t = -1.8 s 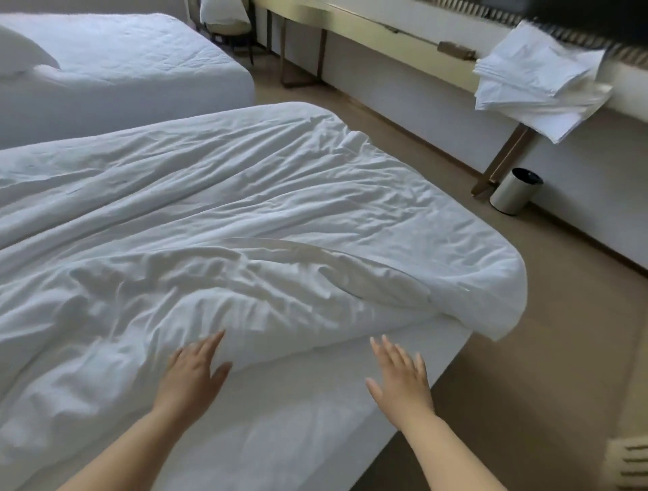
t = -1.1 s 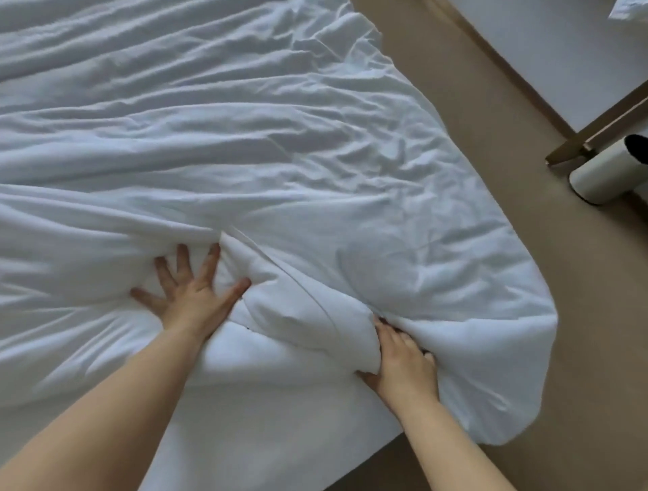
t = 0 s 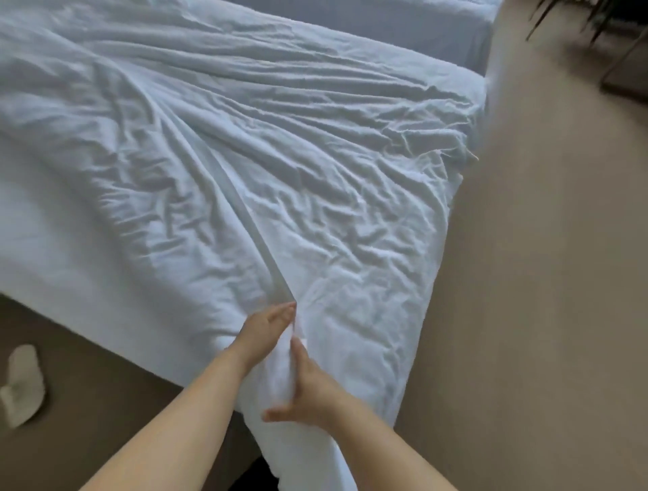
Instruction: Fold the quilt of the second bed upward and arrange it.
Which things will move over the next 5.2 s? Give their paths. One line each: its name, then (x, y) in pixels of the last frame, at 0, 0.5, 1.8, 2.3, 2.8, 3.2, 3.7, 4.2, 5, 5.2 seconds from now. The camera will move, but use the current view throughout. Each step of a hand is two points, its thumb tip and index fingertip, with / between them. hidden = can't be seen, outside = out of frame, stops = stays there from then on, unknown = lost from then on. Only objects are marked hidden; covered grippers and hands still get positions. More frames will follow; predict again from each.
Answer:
white quilt: (273, 182) (271, 161) (373, 127) (382, 121) (447, 87) (456, 129) (291, 183) stops
left hand: (293, 309)/(299, 303) (278, 339)/(235, 317) (414, 276)/(397, 291) (413, 274)/(406, 298) (459, 221)/(473, 220) (527, 305)/(550, 309) (479, 290)/(454, 310) (404, 209)/(377, 229) (450, 116)/(427, 135) (462, 105)/(438, 126)
right hand: (261, 412)/(294, 328) (358, 288)/(344, 278) (482, 196)/(473, 180) (449, 179)/(450, 170) (473, 137)/(481, 132) (520, 179)/(530, 174) (492, 172)/(480, 162) (428, 139)/(422, 142) (482, 102)/(480, 115) (482, 94)/(476, 109)

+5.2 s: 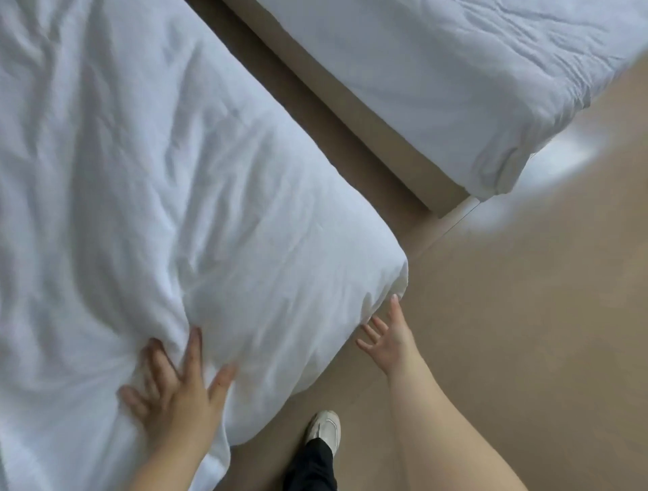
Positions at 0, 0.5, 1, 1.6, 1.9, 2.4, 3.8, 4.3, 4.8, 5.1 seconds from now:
white quilt: (152, 233) (213, 233) (177, 252) (84, 243) (84, 243) (84, 234) outside outside outside outside
left hand: (240, 351)/(210, 343) (261, 344)/(211, 338) (245, 349)/(197, 334) (142, 368)/(159, 346) outside outside outside outside outside outside
right hand: (388, 293)/(380, 300) (394, 247)/(386, 249) (468, 278)/(481, 272) (253, 316)/(266, 285) (170, 323)/(202, 298) outside outside outside outside outside

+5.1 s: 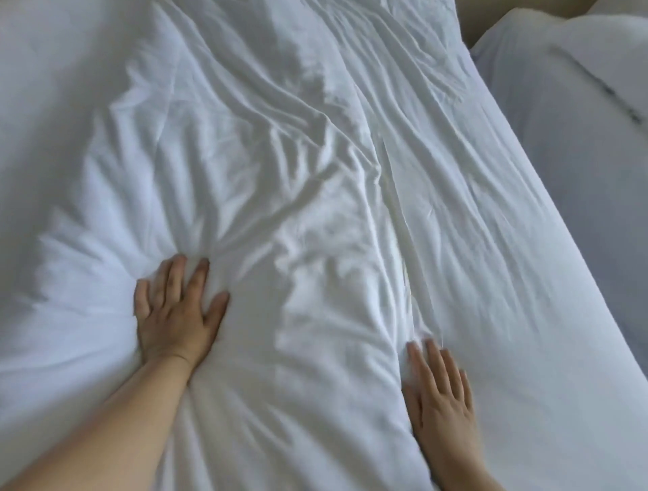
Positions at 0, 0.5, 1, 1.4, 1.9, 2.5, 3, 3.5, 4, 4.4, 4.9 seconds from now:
white quilt: (334, 223) (377, 332) (319, 321) (319, 321) (319, 321) (319, 321) (319, 321) (319, 321) (268, 145) (295, 117) (320, 96)
left hand: (225, 289)/(201, 258) outside outside outside outside outside (571, 261)/(535, 252) (429, 85)/(386, 115) (366, 99)/(347, 95) (366, 101)/(347, 96) (370, 96)/(348, 116)
right hand: (409, 365)/(404, 329) outside outside outside outside outside (588, 172)/(561, 146) (439, 52)/(398, 59) (291, 19)/(275, 1) outside (350, 26)/(339, 24)

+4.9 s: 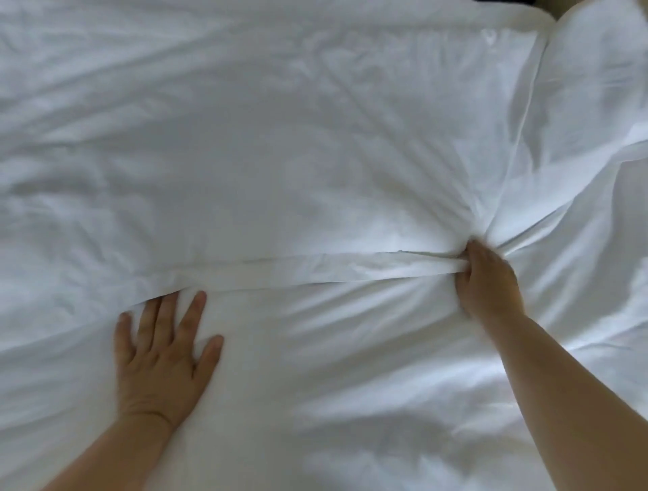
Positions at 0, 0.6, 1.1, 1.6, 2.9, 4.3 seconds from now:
white quilt: (294, 253) (506, 234) (540, 211) (494, 229) outside outside
left hand: (217, 320)/(197, 295) (528, 301)/(483, 273) (535, 268)/(491, 256) (519, 267)/(481, 252) (640, 236)/(592, 214) outside
right hand: (461, 261)/(465, 243) (516, 292)/(496, 295) (605, 168)/(611, 134) (592, 141)/(574, 134) outside outside

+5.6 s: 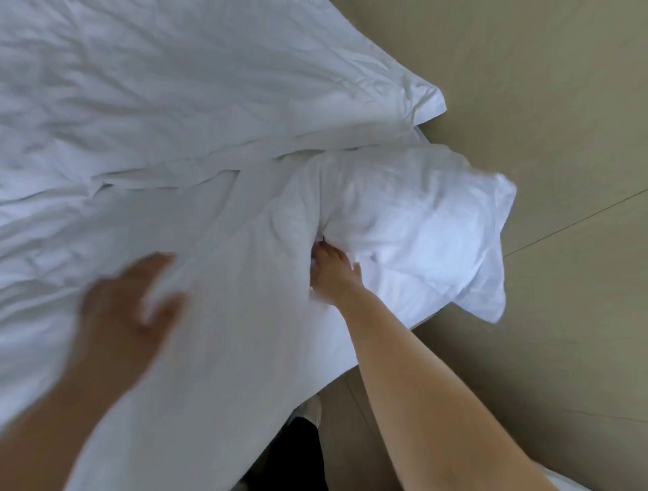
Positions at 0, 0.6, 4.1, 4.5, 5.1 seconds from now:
white quilt: (213, 213) (257, 213) (132, 112) (146, 96) (160, 110)
left hand: (197, 305)/(184, 275) (266, 332)/(244, 272) (2, 103)/outside unknown
right hand: (309, 254)/(319, 231) (434, 259)/(427, 264) (290, 27)/(314, 20) outside (290, 27)/(326, 26)

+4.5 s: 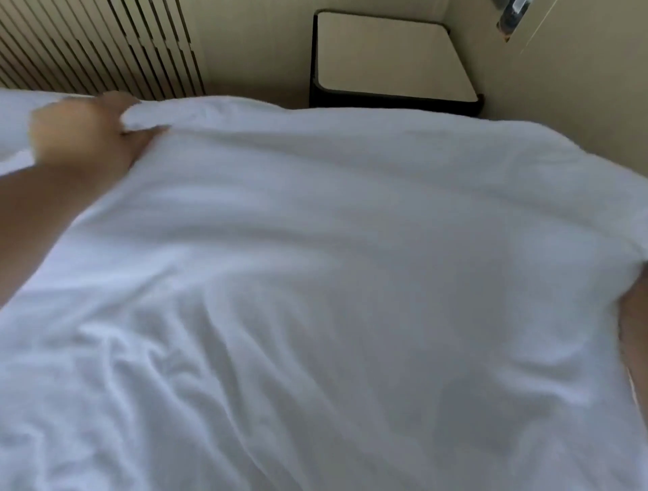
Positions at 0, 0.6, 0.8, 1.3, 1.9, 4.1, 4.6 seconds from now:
white quilt: (314, 294) (322, 339) (322, 339) (338, 347) outside outside outside
right hand: (617, 265)/(616, 261) (565, 400)/(618, 387) outside (571, 489)/(582, 484) outside outside outside

